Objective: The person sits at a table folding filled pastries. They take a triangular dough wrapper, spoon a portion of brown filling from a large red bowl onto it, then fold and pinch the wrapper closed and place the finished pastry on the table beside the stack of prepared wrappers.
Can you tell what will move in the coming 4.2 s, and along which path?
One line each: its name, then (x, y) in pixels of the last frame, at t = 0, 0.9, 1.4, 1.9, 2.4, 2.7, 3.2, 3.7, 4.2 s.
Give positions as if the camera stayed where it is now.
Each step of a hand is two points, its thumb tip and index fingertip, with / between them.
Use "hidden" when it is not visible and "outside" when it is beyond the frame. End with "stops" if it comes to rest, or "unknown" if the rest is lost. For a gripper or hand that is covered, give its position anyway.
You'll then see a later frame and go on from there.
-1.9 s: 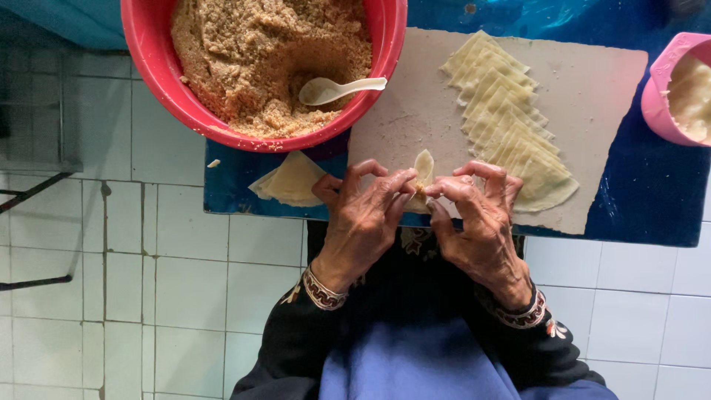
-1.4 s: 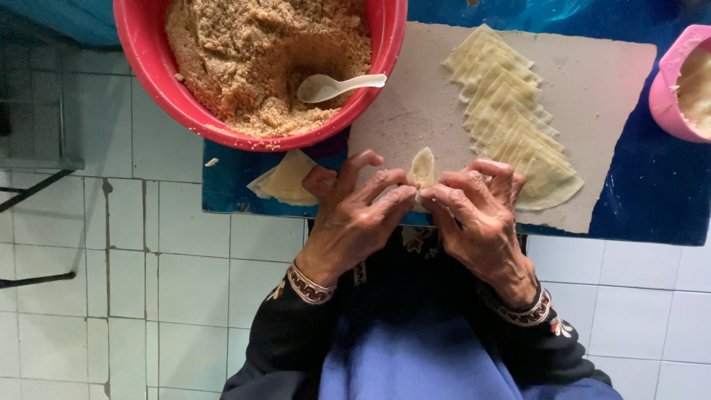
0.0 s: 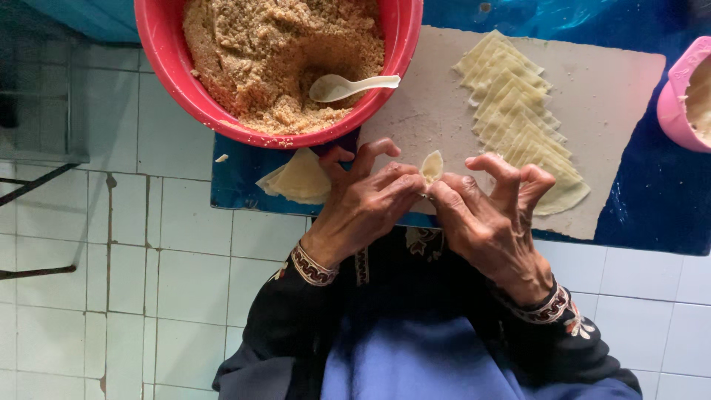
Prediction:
triangular dough wrapper: (431, 176) (433, 171) (434, 170) (435, 168) (436, 168) (436, 168) (429, 147) (434, 122) (387, 183)
left hand: (419, 193)/(422, 184) (420, 190)/(424, 175) (422, 186)/(424, 173) (418, 186)/(427, 171) (420, 179)/(430, 157) (414, 177)/(430, 146) (409, 175)/(419, 132) (379, 205)/(363, 169) (370, 191)/(371, 170)
right hand: (444, 197)/(436, 188) (437, 191)/(437, 178) (444, 187)/(442, 176) (434, 192)/(442, 179) (443, 178)/(447, 171) (442, 175)/(444, 167) (429, 191)/(447, 147) (437, 128)/(448, 111) (476, 207)/(482, 200)

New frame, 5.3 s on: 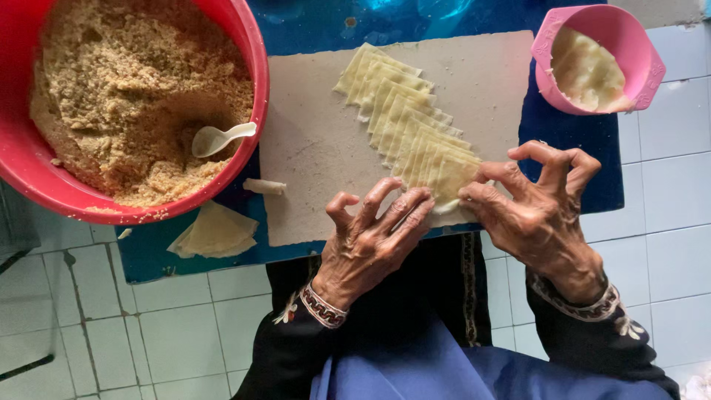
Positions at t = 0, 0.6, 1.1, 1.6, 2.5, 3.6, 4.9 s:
white plastic spoon: (221, 138) (221, 138) (221, 138) (221, 138) (221, 138) (231, 112) (405, 173)
triangular dough wrapper: (450, 194) (513, 121) (343, 191) (364, 203) (357, 163) (327, 209) (327, 209)
left hand: (420, 224)/(429, 200) (422, 223)/(429, 199) (338, 200)/(328, 184) (361, 212)/(347, 202) (361, 183)/(362, 167) (365, 206)/(352, 186) (339, 202)/(328, 179)
right hand: (464, 201)/(467, 192) (529, 117)/(521, 115) (371, 197)/(369, 189) (398, 231)/(389, 212) (397, 153)/(404, 147) (281, 92)/(292, 94) (439, 170)/(435, 163)

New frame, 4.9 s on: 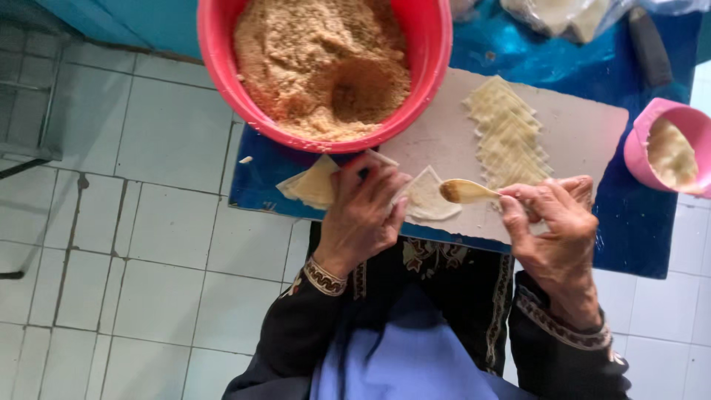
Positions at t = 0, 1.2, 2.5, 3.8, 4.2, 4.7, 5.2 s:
white plastic spoon: (480, 193) (452, 202) (392, 109) stops
left hand: (402, 203)/(403, 178) (396, 214)/(391, 195) (397, 216)/(393, 207) (407, 215)/(416, 191) (404, 220)/(417, 193) (403, 216)/(415, 188) (413, 208)/(419, 167)
right hand: (506, 201)/(506, 194) (479, 219)/(474, 213) (456, 225)/(466, 215) (433, 224)/(433, 199) (422, 217)/(433, 206) (416, 234)/(425, 210) (430, 210)/(430, 200)

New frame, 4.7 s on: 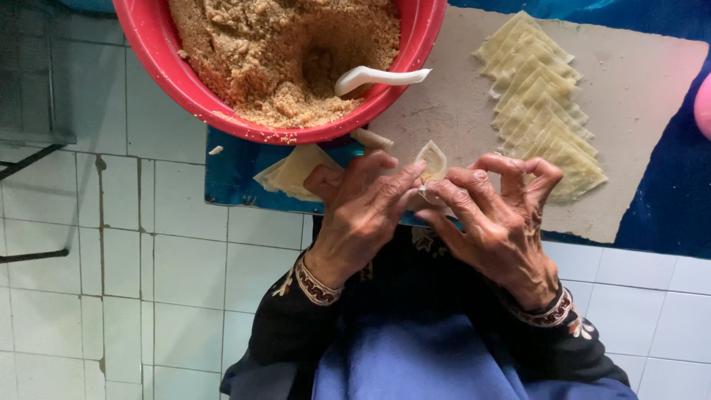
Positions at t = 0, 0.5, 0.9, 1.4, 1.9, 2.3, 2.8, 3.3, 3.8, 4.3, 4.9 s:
triangular dough wrapper: (430, 170) (429, 167) (430, 163) (430, 160) (429, 157) (431, 159) (436, 158) (421, 136) (409, 102) (388, 105) (364, 108)
left hand: (409, 194)/(420, 162) (420, 185)/(423, 138) (417, 177)/(420, 160) (409, 183)/(426, 162) (396, 188)/(427, 148) (405, 180)/(424, 150) (420, 175)/(425, 142) (401, 172)/(413, 114) (397, 149)/(385, 121) (417, 185)/(394, 139) (482, 209)/(513, 191)
right hand: (424, 212)/(433, 187) (441, 185)/(439, 175) (443, 185)/(436, 171) (436, 187)/(437, 169) (440, 169)/(441, 160) (444, 171)/(442, 163) (439, 156)/(446, 150) (431, 167)/(444, 128) (418, 114)/(415, 94) (550, 192)/(551, 181) (565, 173)/(572, 163)

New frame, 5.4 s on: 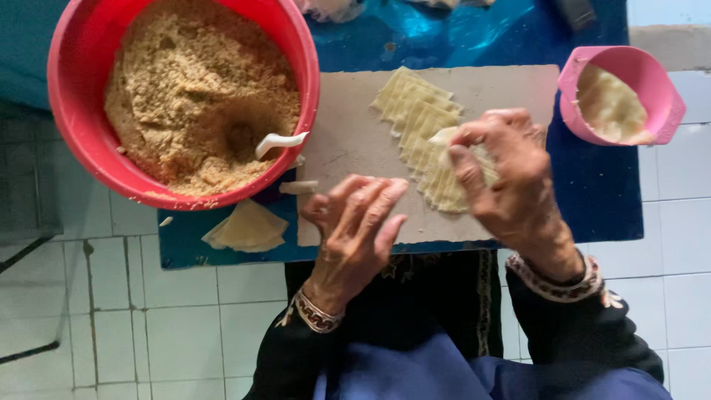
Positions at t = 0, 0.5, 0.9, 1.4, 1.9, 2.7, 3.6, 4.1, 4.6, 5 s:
white plastic spoon: (279, 140) (279, 140) (279, 140) (283, 133) (277, 110) (277, 136) (324, 100) (405, 174) (400, 203) (404, 205)
triangular dough wrapper: (447, 139) (376, 204) (381, 205) (364, 209) stops
left hand: (405, 220)/(404, 188) (362, 229)/(359, 214) (373, 229)/(367, 220) (382, 212)/(372, 200) (391, 211)/(379, 196) (383, 212)/(373, 193) (377, 212)/(364, 190) (372, 223)/(360, 194) stops
right hand: (453, 156)/(459, 144) (419, 220)/(413, 197) (424, 218)/(430, 207) (323, 110)/(329, 104) (311, 91)/(322, 88) (298, 109)/(321, 115) (354, 80)/(361, 82) (431, 177)/(434, 162) (434, 203)/(430, 197) (440, 205)/(433, 203)

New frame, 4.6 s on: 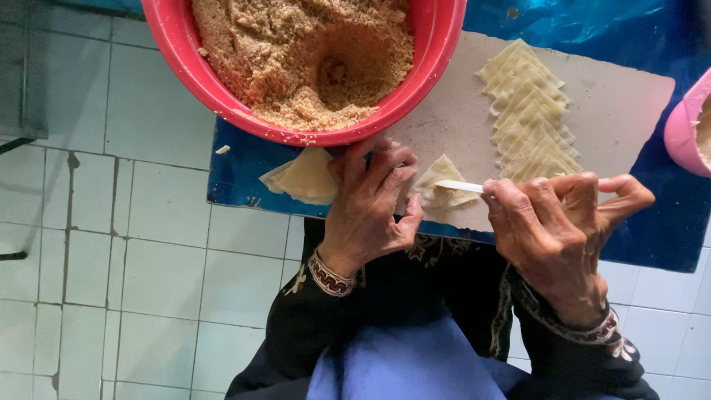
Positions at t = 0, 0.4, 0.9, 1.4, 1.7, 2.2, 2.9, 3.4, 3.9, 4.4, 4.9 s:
white plastic spoon: (469, 187) (472, 191) (490, 154) (375, 66) stops
triangular dough wrapper: (443, 184) (443, 184) (443, 184) (443, 184) (443, 184) (445, 186) (450, 184) (445, 179) (444, 173) (440, 171) (442, 168)
left hand: (414, 199)/(413, 170) (415, 199)/(414, 172) (412, 198)/(413, 170) (402, 208)/(393, 179) (406, 206)/(404, 195) (403, 207)/(406, 194) (416, 209)/(419, 192) (408, 211)/(423, 186) (419, 195)/(427, 157) (412, 194)/(423, 180) (409, 192)/(424, 176)
right hand: (494, 195)/(494, 188) (499, 199)/(496, 195) (509, 168)/(514, 156) (448, 156)/(449, 132) (470, 194)/(478, 189) (460, 199)/(473, 189) (470, 200)/(466, 196) (439, 201)/(445, 188) (438, 203)/(434, 185) (436, 194)/(439, 179) (445, 195)/(432, 177)

